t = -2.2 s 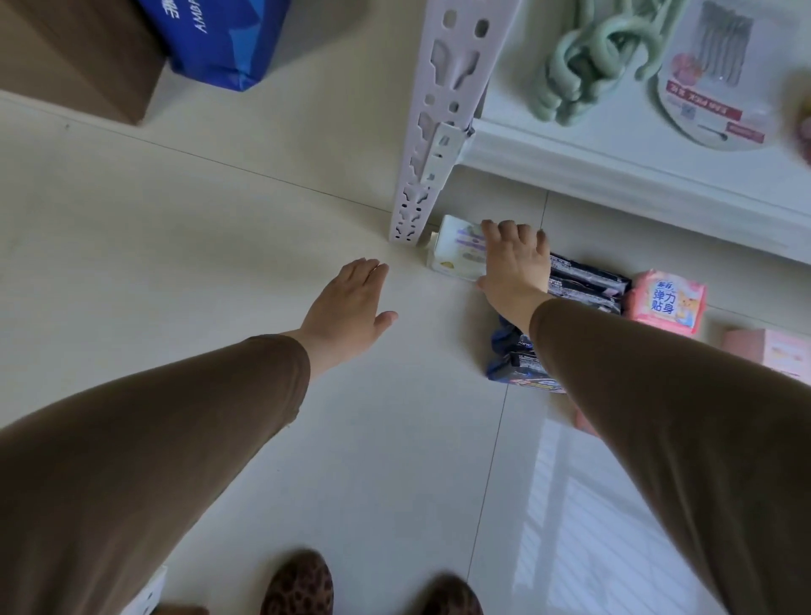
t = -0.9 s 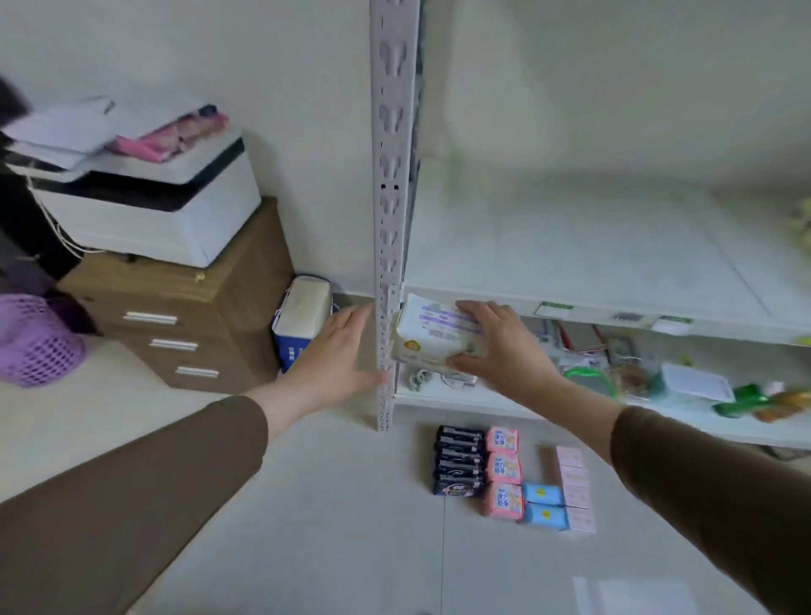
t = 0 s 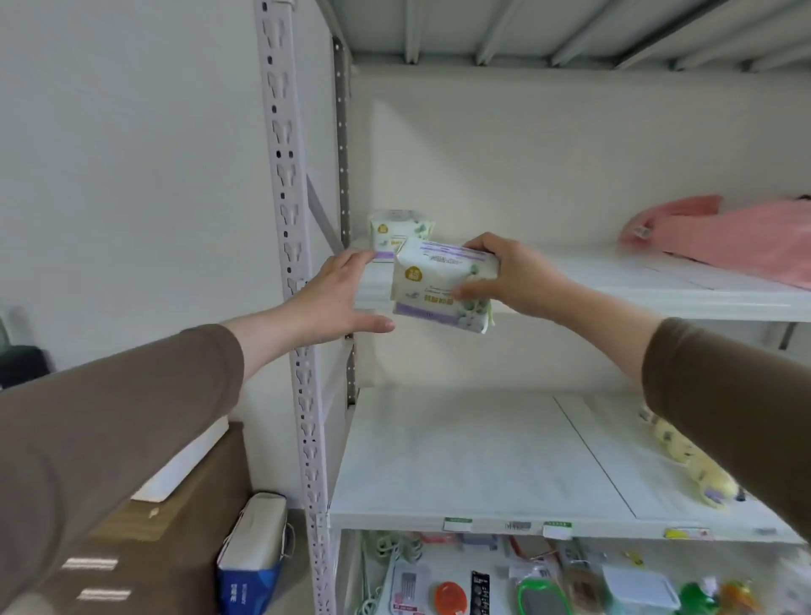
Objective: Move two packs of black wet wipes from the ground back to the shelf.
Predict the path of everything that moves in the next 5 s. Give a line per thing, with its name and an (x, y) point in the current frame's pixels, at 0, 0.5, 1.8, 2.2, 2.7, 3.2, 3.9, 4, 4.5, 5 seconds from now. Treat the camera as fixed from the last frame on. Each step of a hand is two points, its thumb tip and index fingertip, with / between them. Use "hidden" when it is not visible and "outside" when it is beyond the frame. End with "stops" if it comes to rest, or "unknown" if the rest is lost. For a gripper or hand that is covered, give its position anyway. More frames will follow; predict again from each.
white and green wipes pack with purple stripe: (444, 287) (423, 245) (402, 246) stops
left hand: (397, 322)/(375, 246) (395, 274)/(366, 217) (395, 270)/(371, 211) (399, 287)/(380, 227) (422, 398)/(408, 335) outside/(393, 543) outside outside outside outside
right hand: (455, 295)/(461, 256) (434, 244)/(435, 224) (412, 239)/(425, 204) (428, 265)/(434, 232) (458, 386)/(462, 342) (469, 592)/(468, 536) outside outside outside outside

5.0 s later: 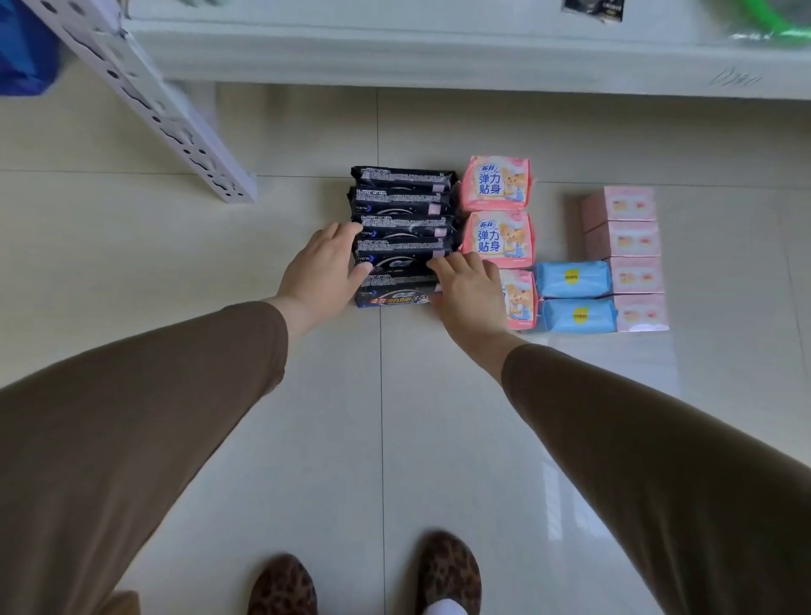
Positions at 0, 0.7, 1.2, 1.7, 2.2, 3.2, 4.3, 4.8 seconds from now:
black wipes pack: (400, 292) (386, 318) (405, 335) hidden hidden hidden hidden hidden
black wipes pack: (400, 257) (402, 266) (320, 274) hidden hidden hidden hidden hidden
left hand: (365, 262)/(358, 228) (368, 272)/(368, 250) (269, 261)/(269, 260) unknown
right hand: (440, 291)/(435, 266) (410, 320)/(412, 304) (446, 322)/(440, 309) unknown

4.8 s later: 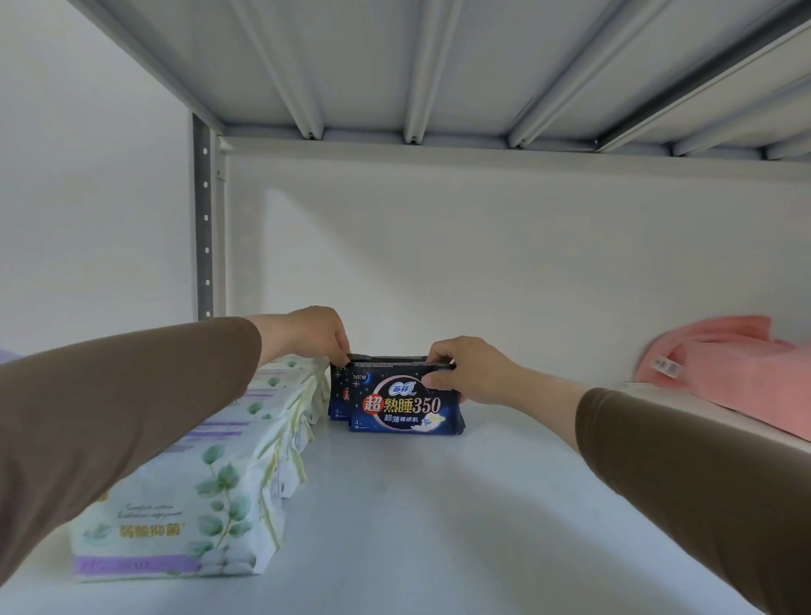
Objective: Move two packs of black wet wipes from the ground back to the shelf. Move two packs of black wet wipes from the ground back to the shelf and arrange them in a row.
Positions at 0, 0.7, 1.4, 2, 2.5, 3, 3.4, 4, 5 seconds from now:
black wipes pack: (404, 399) (382, 398) (372, 401) stops
black wipes pack: (361, 377) (376, 360) (372, 362) (372, 362) hidden hidden hidden hidden hidden
left hand: (346, 362)/(346, 359) (366, 376)/(360, 372) (340, 386)/(345, 370) (351, 383)/(357, 350) (366, 382)/(370, 317) (395, 473)/(388, 326) outside unknown
right hand: (426, 378)/(436, 375) (394, 379)/(419, 348) (390, 390)/(409, 360) (386, 389)/(412, 347) (384, 394)/(411, 328) (451, 464)/(463, 349) outside unknown

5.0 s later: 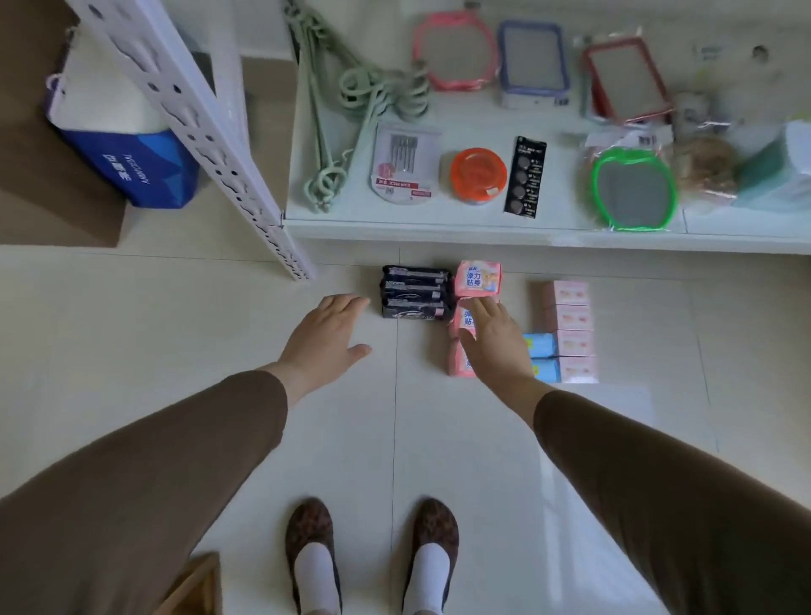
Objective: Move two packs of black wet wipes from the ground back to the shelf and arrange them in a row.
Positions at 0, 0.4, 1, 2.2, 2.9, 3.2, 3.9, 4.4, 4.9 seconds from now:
black wipes pack: (413, 309) (413, 309) (412, 310) (432, 335) hidden hidden hidden hidden hidden
black wipes pack: (413, 292) (413, 292) (414, 292) (355, 305) hidden hidden hidden hidden hidden
left hand: (369, 340)/(364, 292) (383, 307)/(383, 280) (390, 290)/(392, 277) (316, 288)/(320, 280) unknown
right hand: (466, 332)/(462, 306) (439, 319)/(438, 297) (434, 319)/(438, 300) (478, 319)/(475, 315) unknown

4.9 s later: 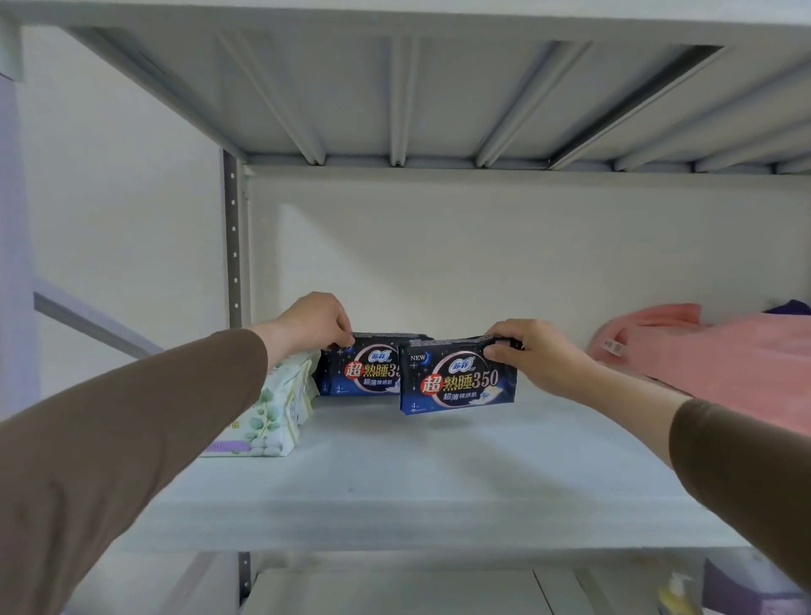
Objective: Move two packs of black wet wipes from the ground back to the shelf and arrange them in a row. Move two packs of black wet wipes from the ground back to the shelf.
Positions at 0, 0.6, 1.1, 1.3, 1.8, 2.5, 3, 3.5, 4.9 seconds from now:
black wipes pack: (459, 374) (399, 385) (360, 381) (362, 380) (360, 380) (353, 384) stops
black wipes pack: (369, 364) (344, 372) (353, 347) (353, 345) (360, 346) (356, 348) hidden hidden hidden
left hand: (351, 343)/(350, 345) (334, 348)/(328, 346) (331, 339)/(327, 343) (333, 334)/(327, 339) (338, 354)/(341, 342) (335, 350)/(340, 324) (336, 422)/(342, 366) outside outside
right hand: (489, 349)/(483, 353) (427, 361)/(426, 363) (385, 364)/(397, 353) (389, 360)/(400, 353) (386, 358)/(394, 344) (382, 352)/(397, 331) (396, 426)/(405, 378) outside outside

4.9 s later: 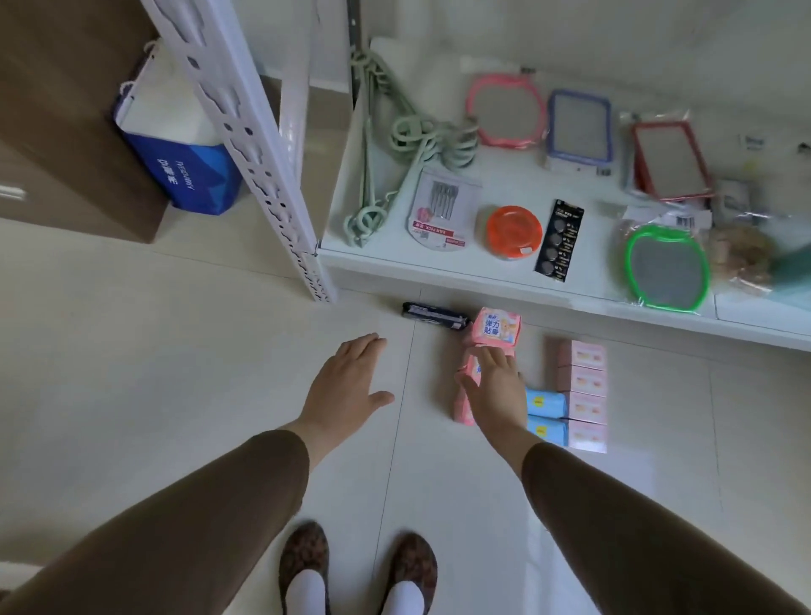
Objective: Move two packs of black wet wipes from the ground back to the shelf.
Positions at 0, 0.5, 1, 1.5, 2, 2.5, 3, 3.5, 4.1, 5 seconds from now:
black wipes pack: (435, 316) (435, 316) (416, 325) (407, 333) hidden hidden hidden hidden hidden hidden
left hand: (393, 389)/(384, 334) (401, 354)/(391, 316) (381, 347)/(371, 305) (347, 376)/(329, 294) unknown
right hand: (464, 377)/(468, 352) (447, 340)/(453, 312) (440, 325)/(439, 317) (450, 338)/(452, 336) unknown

